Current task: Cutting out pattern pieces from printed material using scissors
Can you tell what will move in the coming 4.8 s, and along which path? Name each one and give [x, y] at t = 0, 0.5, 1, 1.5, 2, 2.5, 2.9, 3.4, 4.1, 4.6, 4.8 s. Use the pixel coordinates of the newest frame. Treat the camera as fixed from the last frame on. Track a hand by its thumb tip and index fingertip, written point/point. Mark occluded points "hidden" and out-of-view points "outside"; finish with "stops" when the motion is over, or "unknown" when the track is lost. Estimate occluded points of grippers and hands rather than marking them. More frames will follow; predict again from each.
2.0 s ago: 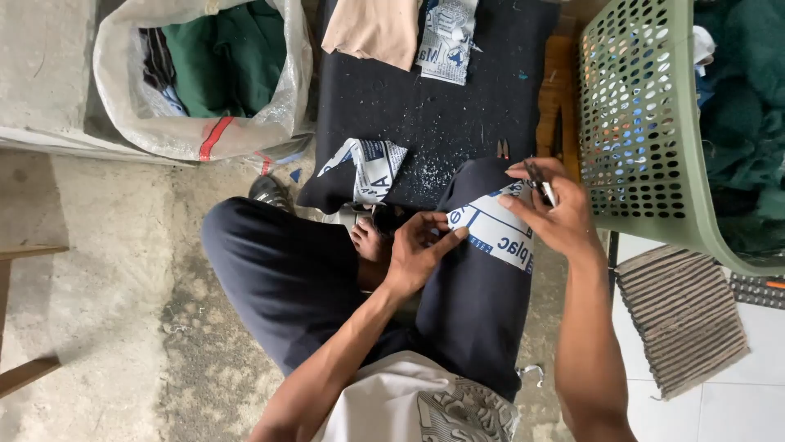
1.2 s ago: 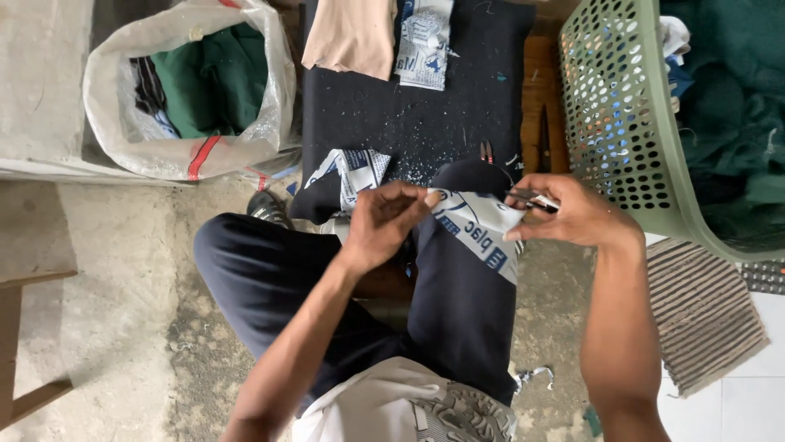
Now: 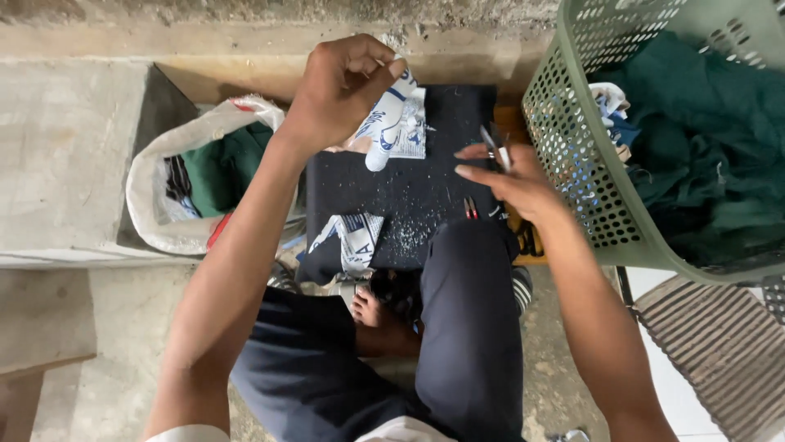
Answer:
black and white thread snips: [495, 149] [445, 123] [465, 63] [463, 127] [487, 108] [492, 96] [496, 85] [494, 75] [406, 59] [462, 97] [485, 122]
triangular newsprint fabric piece lettered 'plac': [388, 113] [405, 102] [404, 60] [421, 114] [426, 121] [429, 120] [428, 116] [431, 112] [407, 114] [404, 124] [404, 124]
left hand: [401, 65]/[396, 76] [419, 11]/[416, 19] outside [387, 149]/[392, 144] [403, 130]/[407, 124] [427, 128]/[418, 101] [428, 132]/[408, 101] [438, 137]/[417, 99] [431, 158]/[409, 128] [375, 181]/[366, 176] [356, 231]/[340, 224]
right hand: [461, 172]/[462, 159] [427, 154]/[440, 151] [434, 82]/[463, 72] [452, 140]/[451, 130] [470, 118]/[478, 123] [483, 103]/[483, 111] [479, 92]/[483, 95] [473, 88]/[480, 86] [392, 74]/[401, 79] [450, 106]/[457, 121] [470, 125]/[477, 149]

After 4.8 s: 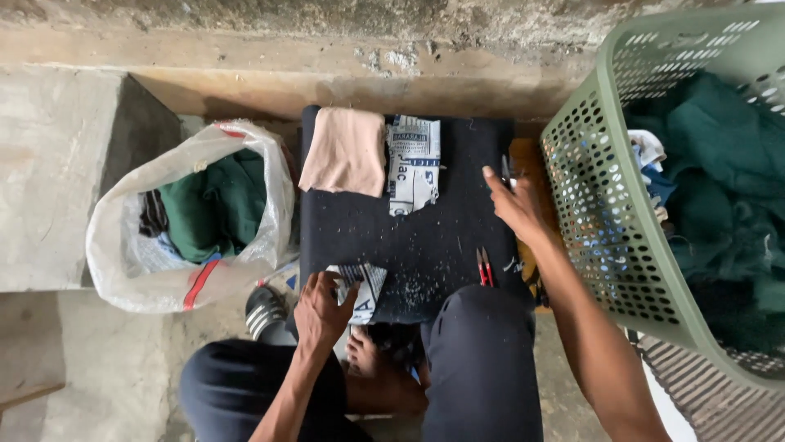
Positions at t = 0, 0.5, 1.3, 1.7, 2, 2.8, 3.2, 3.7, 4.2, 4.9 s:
black and white thread snips: [508, 173] [555, 256] [480, 322] [484, 298] [512, 330] [646, 434] [563, 329] [571, 309] [527, 428] [543, 407]
newsprint fabric piece lettered 'AJ': [364, 291] [354, 304] [384, 353] [387, 413] [387, 440] outside [486, 407] [486, 397] [474, 415] [475, 408]
left hand: [356, 290]/[338, 281] [354, 308]/[347, 310] [391, 337]/[379, 300] outside/[455, 420] outside/[451, 424] outside [402, 399]/[398, 372] [394, 402]/[388, 380] [445, 411]/[439, 381] [429, 405]/[438, 381]
right hand: [490, 175]/[496, 202] [520, 248]/[532, 281] [419, 328]/[425, 297] [432, 327]/[417, 281] [442, 360]/[447, 350] outside [519, 353]/[521, 337] [523, 326]/[526, 308] [537, 410]/[501, 383] [505, 399]/[519, 413]

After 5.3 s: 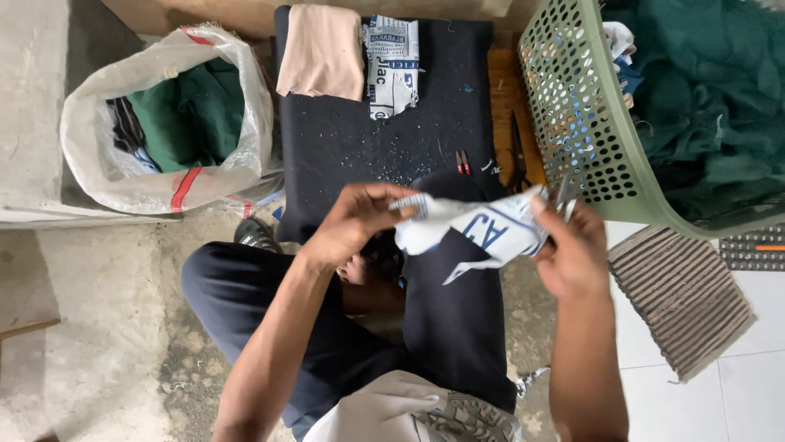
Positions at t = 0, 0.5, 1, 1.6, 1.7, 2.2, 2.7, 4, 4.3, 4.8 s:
black and white thread snips: [564, 201] [554, 198] [524, 253] [548, 275] [561, 263] [468, 281] [458, 273] [444, 270] stops
newsprint fabric piece lettered 'AJ': [481, 228] [474, 191] [462, 236] [454, 234] [456, 232] [456, 228] [452, 224] stops
left hand: [411, 209]/[424, 196] [398, 233]/[399, 205] [416, 281]/[415, 262] [424, 288]/[417, 271] [427, 282]/[416, 267] [430, 285]/[413, 246] [427, 288]/[413, 248] [420, 288]/[406, 245] stops
right hand: [526, 190]/[540, 207] [519, 191]/[532, 217] [513, 267]/[512, 272] [528, 286]/[542, 309] [544, 271]/[540, 265] [478, 282]/[487, 320] [465, 273]/[475, 308] [454, 273]/[471, 307] stops

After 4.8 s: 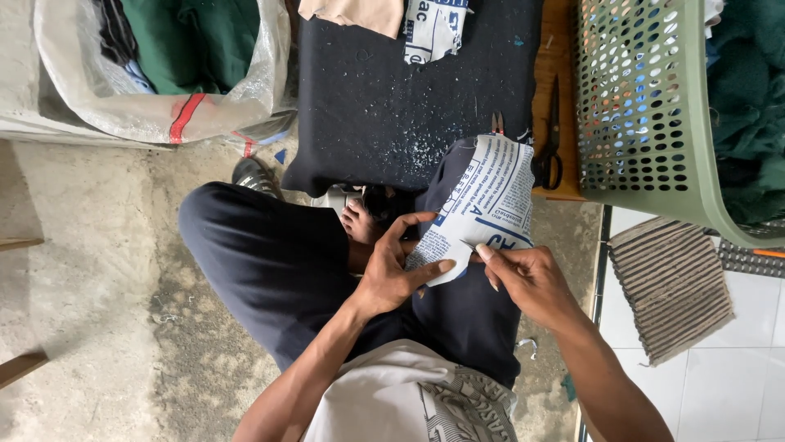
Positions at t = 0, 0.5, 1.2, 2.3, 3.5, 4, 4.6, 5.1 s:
right hand: [483, 251]/[500, 292] [483, 250]/[501, 292] [481, 251]/[500, 291] [480, 250]/[495, 294] [481, 253]/[472, 269] stops

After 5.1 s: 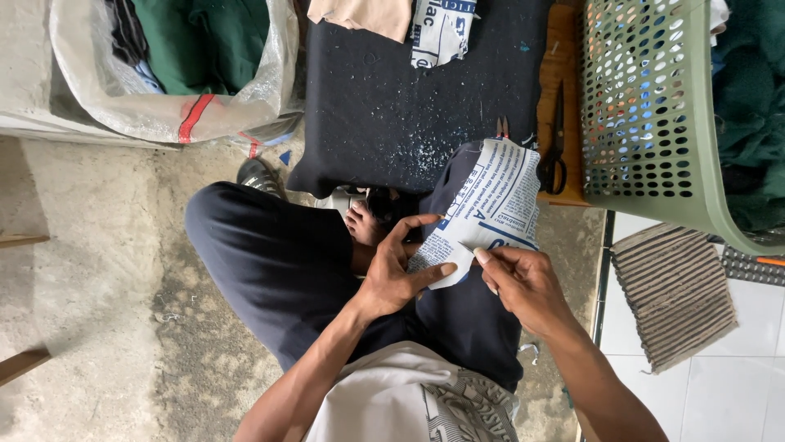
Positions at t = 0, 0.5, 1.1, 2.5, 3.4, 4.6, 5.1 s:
black and white thread snips: [475, 253] [474, 253] [474, 254] [465, 248] [458, 244] stops
right hand: [479, 255]/[478, 276] [480, 255]/[479, 275] [481, 259]/[482, 282] [474, 254]/[477, 278] [466, 249]/[468, 273] stops

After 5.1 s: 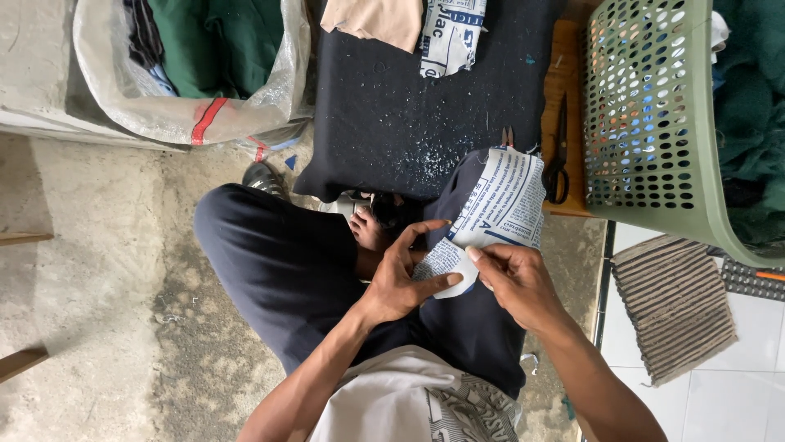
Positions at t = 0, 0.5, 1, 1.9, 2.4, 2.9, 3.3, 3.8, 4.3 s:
black and white thread snips: [464, 249] [465, 251] [466, 253] [463, 250] [459, 246] [457, 245] [454, 244] [452, 246] [595, 178]
small newsprint fabric offcut: hidden hidden hidden hidden hidden hidden hidden [440, 270] [404, 241]
left hand: [451, 279]/[442, 225] [455, 278]/[444, 221] [451, 278]/[441, 222] [452, 280]/[442, 226] [450, 282]/[441, 225] [451, 280]/[443, 221] [448, 283]/[439, 224] [448, 282]/[437, 223] [413, 247]/[406, 216]
right hand: [473, 256]/[472, 274] [475, 257]/[475, 277] [475, 257]/[471, 271] [471, 254]/[468, 270] [469, 251]/[465, 264] [468, 251]/[464, 263] [466, 251]/[461, 266] [462, 254]/[459, 266] [559, 168]/[570, 189]

